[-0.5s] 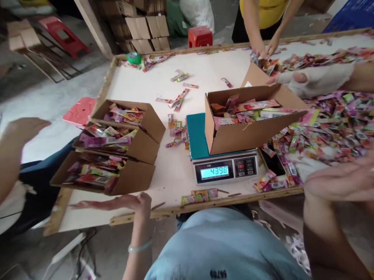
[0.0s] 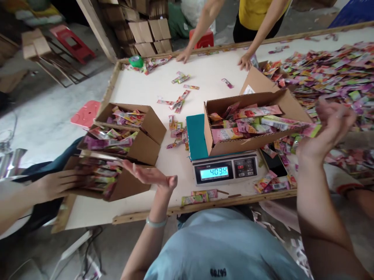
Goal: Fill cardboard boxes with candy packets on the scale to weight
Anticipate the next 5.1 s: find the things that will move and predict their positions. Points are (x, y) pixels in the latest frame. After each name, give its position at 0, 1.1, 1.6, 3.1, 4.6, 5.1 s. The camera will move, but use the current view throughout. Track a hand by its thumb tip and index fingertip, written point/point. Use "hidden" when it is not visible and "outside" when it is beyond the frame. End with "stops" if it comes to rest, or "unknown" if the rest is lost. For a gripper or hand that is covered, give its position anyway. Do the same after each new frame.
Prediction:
left hand: (177, 180)/(139, 156) (197, 165)/(169, 140) (199, 164)/(173, 139) (213, 159)/(190, 130) unknown
right hand: (336, 115)/(334, 112) (336, 88)/(346, 68) (249, 129)/(250, 113) (342, 47)/outside (285, 161)/(306, 139) (326, 122)/(333, 113)

